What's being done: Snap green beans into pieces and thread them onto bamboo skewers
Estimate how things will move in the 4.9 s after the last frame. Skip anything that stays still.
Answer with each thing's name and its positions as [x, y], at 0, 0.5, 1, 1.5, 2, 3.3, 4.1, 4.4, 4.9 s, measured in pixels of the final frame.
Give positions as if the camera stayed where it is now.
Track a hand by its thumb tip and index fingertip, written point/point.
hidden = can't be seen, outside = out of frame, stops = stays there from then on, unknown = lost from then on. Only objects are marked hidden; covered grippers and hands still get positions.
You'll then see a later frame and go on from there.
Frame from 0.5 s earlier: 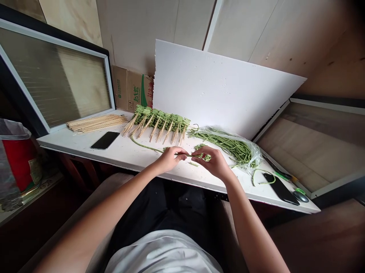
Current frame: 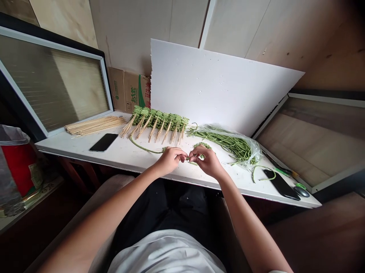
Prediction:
left hand: [181, 157]/[188, 160] [181, 150]/[184, 150] [182, 152]/[185, 153] [180, 154]/[185, 157] [178, 162]/[185, 165] [186, 159]/[184, 157] [178, 156]/[185, 162] [174, 156]/[182, 160] [182, 154]/[186, 154]
right hand: [188, 158]/[188, 158] [186, 155]/[184, 152] [185, 153]/[186, 155] [185, 157]/[187, 157] [187, 163]/[188, 164] [186, 162]/[185, 153] [186, 158]/[185, 159] [195, 154]/[195, 156] [189, 162]/[190, 162]

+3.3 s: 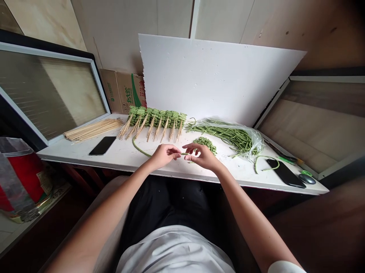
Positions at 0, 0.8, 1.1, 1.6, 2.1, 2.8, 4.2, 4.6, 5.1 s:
left hand: [184, 156]/[181, 154] [175, 153]/[182, 159] [171, 153]/[179, 157] [179, 151]/[183, 151] [181, 155]/[183, 145] [181, 153]/[181, 152] [178, 151]/[182, 150] [185, 156]/[185, 151] [183, 159]/[184, 155]
right hand: [183, 159]/[182, 150] [182, 154]/[181, 156] [191, 150]/[192, 152] [188, 158]/[189, 158] [180, 154]/[180, 153] [182, 151]/[181, 152] [190, 152]/[191, 155] [183, 154]/[183, 156] [181, 155]/[182, 154]

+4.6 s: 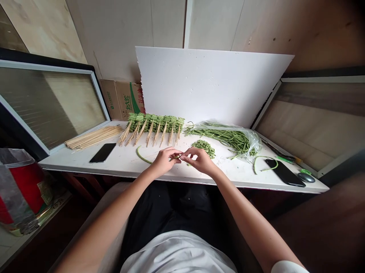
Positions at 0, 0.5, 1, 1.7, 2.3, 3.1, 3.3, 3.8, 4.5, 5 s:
long green bean: [149, 162] [149, 160] [175, 158] [109, 198] [102, 193] [163, 179] [156, 174] [149, 149] [171, 154] [165, 152]
left hand: [183, 159]/[184, 154] [182, 162]/[182, 158] [179, 158]/[180, 161] [170, 163]/[174, 167] [165, 153]/[167, 160] [179, 156]/[182, 148] [177, 150]/[177, 148] [172, 153]/[180, 159] [165, 152]/[173, 157] [169, 147]/[170, 151]
right hand: [181, 158]/[181, 159] [179, 158]/[181, 157] [179, 160]/[180, 157] [183, 156]/[180, 161] [189, 158]/[190, 159] [182, 153]/[181, 153] [186, 149]/[185, 148] [181, 158]/[182, 158] [190, 154]/[190, 154] [188, 158]/[189, 158]

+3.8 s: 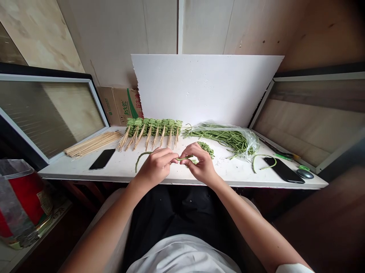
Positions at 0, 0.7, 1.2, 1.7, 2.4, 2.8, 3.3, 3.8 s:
long green bean: [147, 153] [169, 157] [164, 156] [167, 156] [168, 157] [142, 167] [137, 169] [159, 148]
left hand: [171, 157]/[179, 161] [164, 156]/[171, 161] [167, 150]/[168, 154] [172, 155]/[182, 152] [177, 156]/[178, 155] [170, 157]/[176, 163] [167, 157]/[173, 164] [153, 151]/[168, 148]
right hand: [179, 161]/[180, 161] [188, 157]/[188, 156] [187, 160]/[188, 160] [180, 154]/[176, 158] [180, 157]/[181, 154] [178, 157]/[178, 161] [184, 161]/[184, 159] [189, 157]/[188, 159]

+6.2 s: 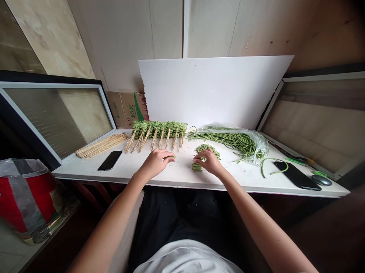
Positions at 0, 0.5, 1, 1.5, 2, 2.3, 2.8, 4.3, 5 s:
long green bean: [168, 159] [175, 161] [177, 156] [181, 160] [182, 163] [182, 165] [170, 156] [179, 160] [181, 162]
left hand: [173, 157]/[176, 159] [178, 162]/[184, 154] [179, 157]/[180, 156] [183, 159]/[186, 161] [179, 160]/[184, 167] [177, 160]/[182, 168] [171, 157]/[175, 158] [182, 159]/[184, 160] [182, 160]/[184, 162]
right hand: [192, 159]/[194, 160] [187, 158]/[186, 161] [190, 153]/[190, 158] [186, 160]/[186, 161] [186, 163]/[186, 165] [189, 162]/[188, 164] [193, 162]/[194, 163] [185, 159]/[185, 160] [186, 159]/[184, 161]

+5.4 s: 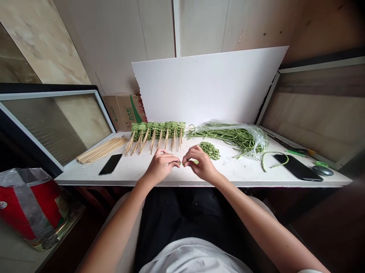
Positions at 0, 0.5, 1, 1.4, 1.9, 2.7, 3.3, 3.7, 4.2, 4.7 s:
long green bean: [177, 164] [159, 156] [170, 161] [174, 157] [179, 156] [182, 159] [181, 162] [181, 160] [180, 165] [158, 154]
left hand: [177, 160]/[179, 165] [167, 154]/[166, 151] [177, 163]/[177, 162] [182, 161]/[180, 152] [183, 159]/[182, 157] [182, 160]/[185, 159] [178, 161]/[180, 166] [182, 160]/[183, 160] [181, 163]/[183, 169] [167, 152]/[167, 155]
right hand: [184, 160]/[183, 165] [191, 162]/[193, 161] [185, 159]/[186, 161] [181, 160]/[180, 166] [186, 153]/[185, 150] [184, 157]/[184, 159] [182, 161]/[181, 163] [182, 160]/[182, 161] [181, 163]/[183, 166] [202, 143]/[204, 145]

